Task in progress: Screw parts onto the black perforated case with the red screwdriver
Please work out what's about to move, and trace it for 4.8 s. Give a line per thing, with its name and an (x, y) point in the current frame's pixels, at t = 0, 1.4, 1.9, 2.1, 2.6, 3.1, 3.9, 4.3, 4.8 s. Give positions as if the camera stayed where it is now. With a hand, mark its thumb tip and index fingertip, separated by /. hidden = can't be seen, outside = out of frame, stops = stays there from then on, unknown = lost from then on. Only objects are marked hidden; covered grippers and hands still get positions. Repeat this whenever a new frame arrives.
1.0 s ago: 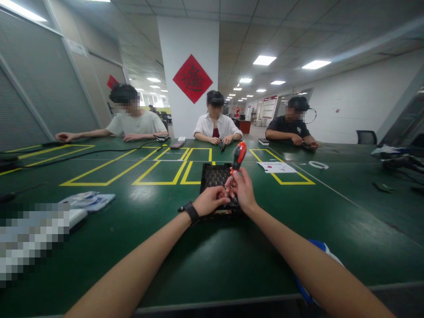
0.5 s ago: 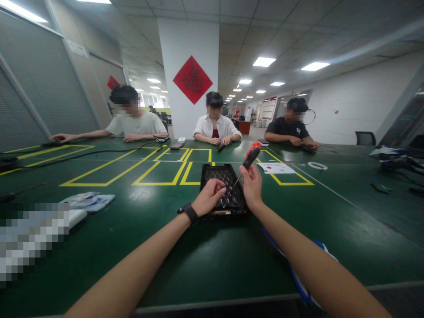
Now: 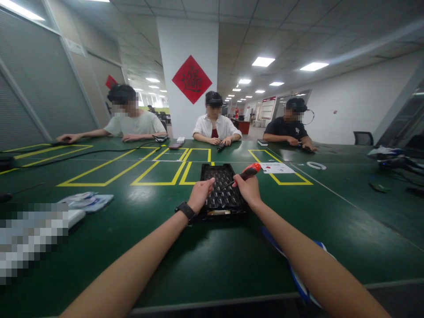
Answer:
red and black screwdriver: (242, 177) (241, 177) (245, 177) (249, 177) (249, 177) (250, 177) (241, 169) (243, 168) (249, 169)
left hand: (215, 179)/(207, 190) (215, 180)/(207, 191) (217, 184)/(210, 189) (217, 192)/(216, 188) (220, 195)/(219, 192) (217, 194)/(220, 190) (216, 195)/(222, 192) (219, 193)/(222, 189) (223, 184)/(227, 195)
right hand: (237, 177)/(235, 185) (236, 178)/(234, 187) (240, 175)/(239, 184) (247, 173)/(247, 179) (246, 174)/(247, 179) (246, 174)/(248, 180) (237, 171)/(235, 171) (239, 172)/(233, 170) (246, 169)/(240, 174)

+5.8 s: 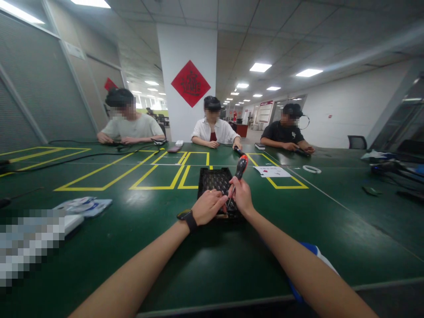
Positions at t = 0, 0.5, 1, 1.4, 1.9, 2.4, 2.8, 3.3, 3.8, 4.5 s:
left hand: (228, 198)/(227, 212) (227, 197)/(225, 213) (227, 197)/(225, 213) (228, 197)/(225, 213) (232, 207)/(227, 205) stops
right hand: (236, 177)/(231, 183) (237, 178)/(232, 183) (236, 178)/(231, 183) (236, 178)/(232, 183) (237, 177)/(233, 180) (234, 179)/(231, 180) (235, 180)/(231, 180) (235, 180)/(231, 180) (228, 181)/(232, 176) (234, 177)/(230, 174)

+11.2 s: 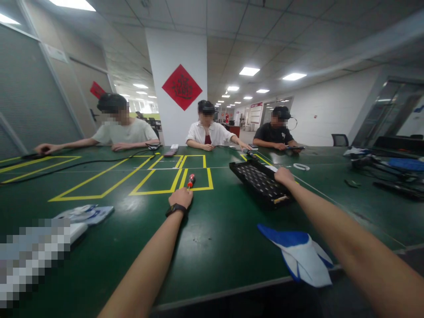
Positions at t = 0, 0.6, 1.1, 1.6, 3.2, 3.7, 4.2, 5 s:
black perforated case: (260, 181) (308, 196) stops
right hand: (276, 176)/(278, 176) (323, 191)/(323, 194) (319, 191)/(319, 194) (320, 205)/(322, 205) (319, 211)/(325, 217) (312, 197)/(312, 198) (327, 211)/(329, 211) (310, 200)/(310, 198)

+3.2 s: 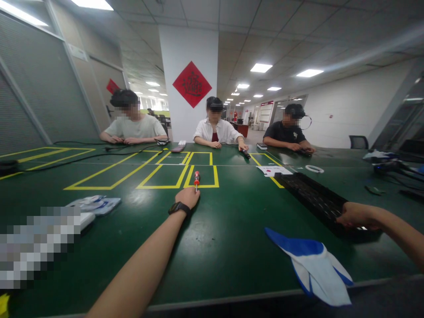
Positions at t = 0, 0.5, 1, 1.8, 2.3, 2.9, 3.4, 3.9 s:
right hand: (337, 219)/(345, 226) (329, 203)/(329, 204) (346, 219)/(348, 220) (326, 206)/(327, 203) unknown

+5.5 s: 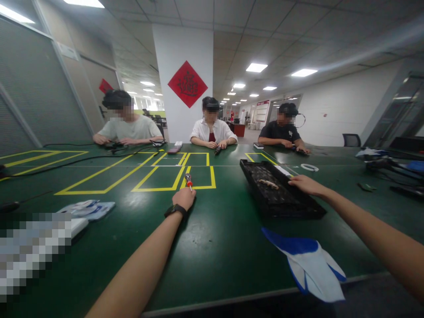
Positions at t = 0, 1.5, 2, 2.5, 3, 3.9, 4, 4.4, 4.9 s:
red and black screwdriver: (189, 184) (237, 186) (243, 195) stops
small brass part: (266, 183) (266, 183) (215, 190) (210, 213) stops
left hand: (194, 190)/(192, 196) (199, 190)/(200, 181) stops

